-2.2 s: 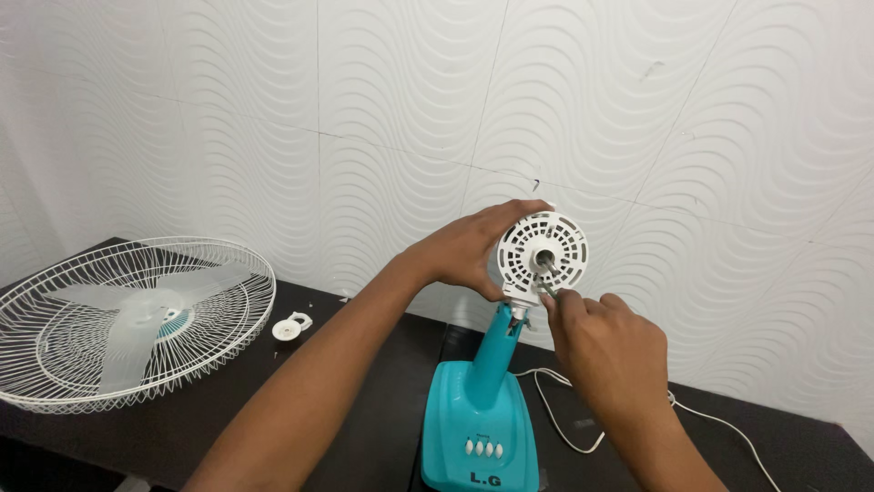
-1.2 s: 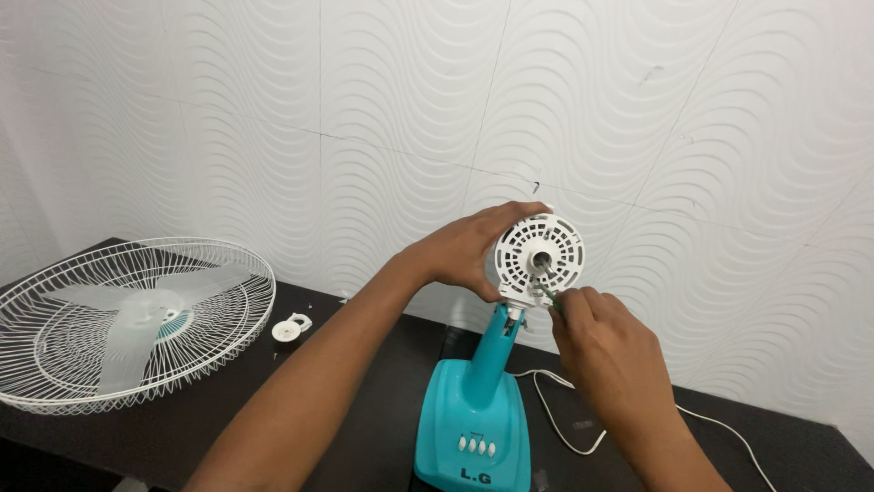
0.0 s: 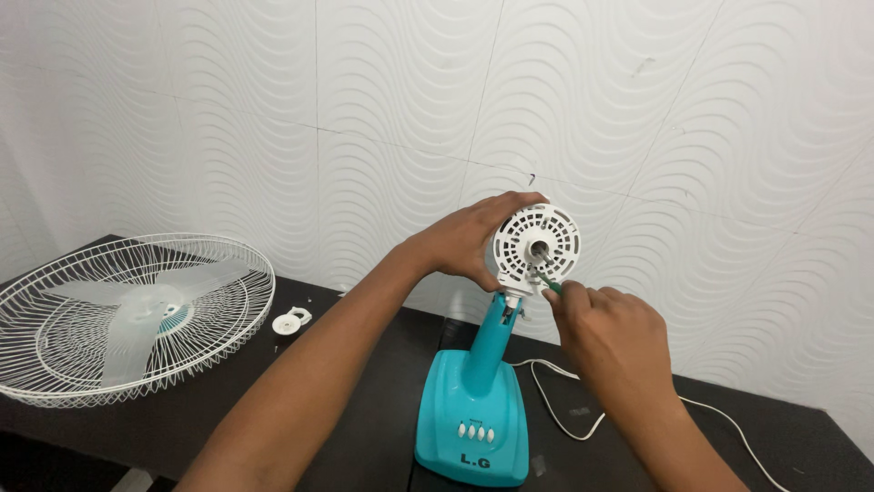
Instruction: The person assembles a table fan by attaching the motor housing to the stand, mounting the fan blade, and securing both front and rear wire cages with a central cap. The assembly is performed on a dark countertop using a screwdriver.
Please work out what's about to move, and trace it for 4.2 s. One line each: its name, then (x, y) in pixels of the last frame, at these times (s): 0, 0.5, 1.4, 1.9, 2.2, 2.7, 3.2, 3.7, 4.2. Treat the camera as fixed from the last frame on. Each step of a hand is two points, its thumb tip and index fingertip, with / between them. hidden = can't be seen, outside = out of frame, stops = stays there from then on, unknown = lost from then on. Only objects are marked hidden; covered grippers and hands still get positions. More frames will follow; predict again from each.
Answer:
green screwdriver: (554, 287) (553, 283) (550, 288) (543, 288) (555, 311) (432, 383) (397, 394) (394, 392) (389, 388)
left hand: (500, 298)/(543, 200) (501, 298)/(542, 201) (502, 301)/(543, 200) (499, 303)/(539, 203) (495, 302)/(523, 192) (320, 378)/(317, 353) (277, 354)/(284, 341) (268, 359)/(284, 334) (294, 358)/(305, 337)
right hand: (550, 297)/(576, 310) (573, 304)/(576, 295) (560, 308)/(570, 306) (543, 295)/(576, 327) (564, 312)/(575, 342) (429, 386)/(441, 386) (393, 397)/(408, 394) (393, 397)/(405, 391) (388, 412)/(395, 401)

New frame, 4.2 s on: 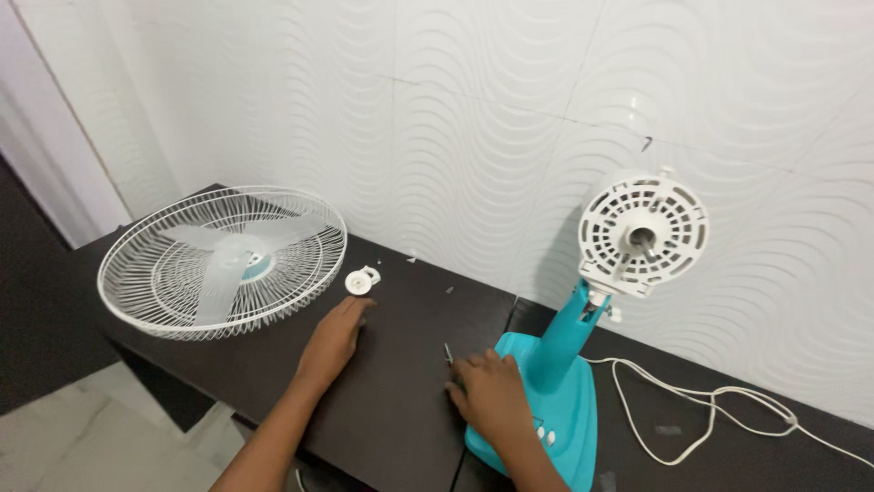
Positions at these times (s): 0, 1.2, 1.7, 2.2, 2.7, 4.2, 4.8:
teal fan stand with white motor housing: (574, 318) (574, 318) (574, 318) (580, 322) (593, 338) (586, 326) (586, 325)
small metal screw: hidden hidden (510, 398) (569, 366) (647, 355) (637, 244) (640, 243)
left hand: (362, 319)/(373, 300) (451, 393)/(427, 311) (506, 389)/(490, 302) (585, 344)/(579, 288) (620, 353)/(576, 227) (585, 198)/(623, 220) (589, 198)/(624, 218)
right hand: (450, 387)/(457, 376) (453, 386)/(445, 372) (512, 398)/(506, 395) (565, 371)/(567, 369) (632, 365)/(647, 359) (637, 251)/(652, 249) (644, 255)/(655, 252)

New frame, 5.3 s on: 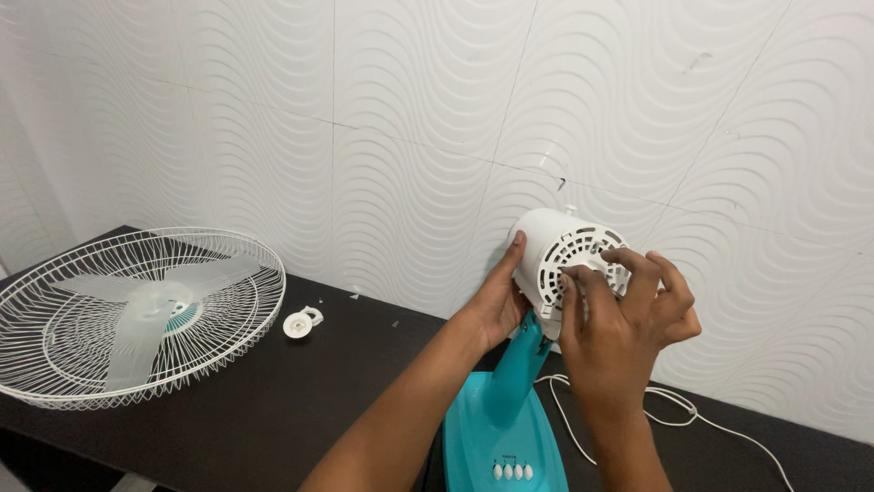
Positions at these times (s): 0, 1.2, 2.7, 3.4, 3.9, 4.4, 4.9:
green screwdriver: hidden hidden (419, 398) (646, 356) (611, 315) (617, 314) (617, 311)
left hand: (518, 231)/(549, 247) (519, 233)/(541, 248) (404, 373)/(409, 373) (537, 375)/(494, 270) (617, 337)/(548, 234) (602, 333)/(548, 239) (602, 328)/(541, 247)
right hand: (565, 282)/(574, 274) (563, 274)/(589, 255) (419, 428)/(434, 405) (638, 368)/(655, 351) (613, 333)/(619, 309) (613, 328)/(625, 309) (612, 322)/(621, 302)

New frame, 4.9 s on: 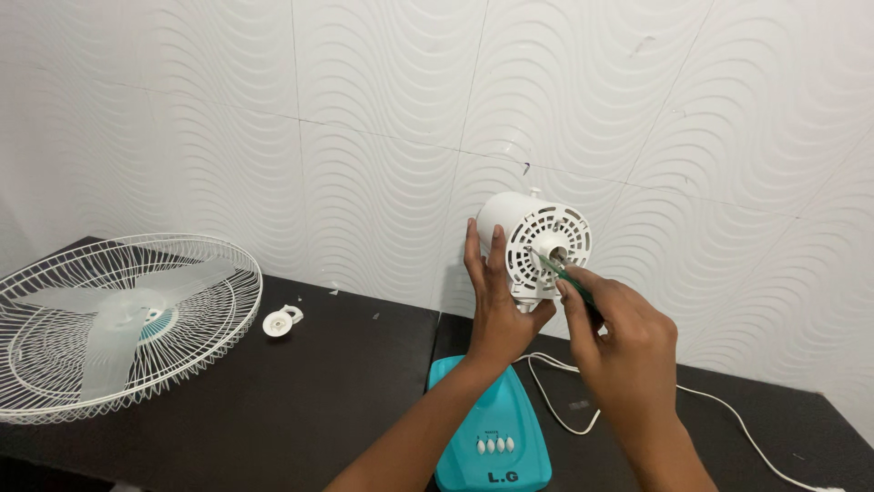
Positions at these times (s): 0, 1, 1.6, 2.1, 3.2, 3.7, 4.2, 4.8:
green screwdriver: (567, 277) (571, 267) (568, 263) stops
right hand: (563, 288)/(570, 269) (561, 276)/(580, 274) (571, 272)/(601, 275) (567, 268)/(598, 283) (571, 257)/(598, 263) (582, 270)/(606, 255) (588, 252)/(603, 220) (601, 272)/(608, 253)

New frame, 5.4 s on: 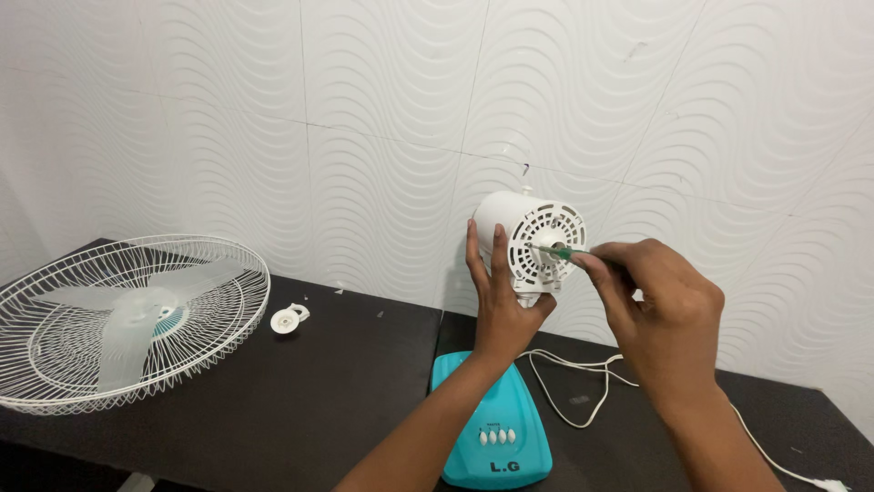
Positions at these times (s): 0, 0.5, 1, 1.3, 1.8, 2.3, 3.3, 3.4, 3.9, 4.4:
right hand: (578, 258)/(598, 253) (586, 281)/(601, 266) (578, 257)/(599, 248) (606, 279)/(602, 251) (571, 265)/(599, 291) (572, 274)/(571, 253) (581, 264)/(584, 237) (581, 266)/(586, 250) (565, 266)/(580, 260) (547, 254)/(582, 283)

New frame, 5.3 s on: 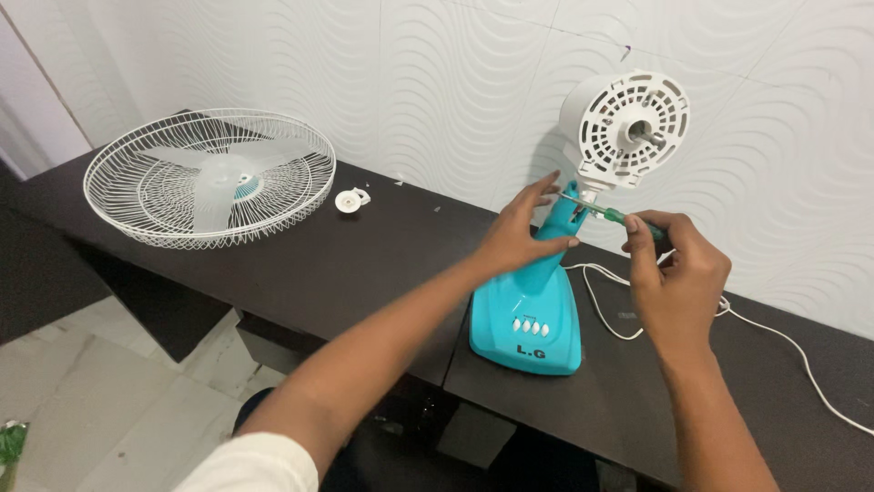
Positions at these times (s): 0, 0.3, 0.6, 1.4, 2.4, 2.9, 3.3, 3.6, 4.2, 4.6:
teal fan stand with white motor housing: (563, 221) (563, 221) (563, 221) (560, 216) (613, 246) (576, 267) (551, 249) (525, 231) stops
green screwdriver: (615, 216) (615, 227) (571, 268) (576, 239) (623, 222) (559, 254) (538, 236) (547, 249) (504, 240) (514, 274)
left hand: (572, 247)/(553, 170) (567, 223)/(552, 149) (513, 204)/(506, 149) (547, 277)/(545, 224) (581, 306)/(547, 237) (483, 291)/(441, 218) (467, 265)/(427, 209) (460, 249)/(417, 205) stops
right hand: (630, 218)/(634, 221) (618, 235)/(627, 234) (565, 277)/(581, 274) (559, 241)/(569, 224) (582, 246)/(617, 230) (551, 282)/(562, 248) (534, 269)/(536, 233) (539, 254)/(545, 247) (499, 251)/(496, 233) (509, 280)/(505, 262)

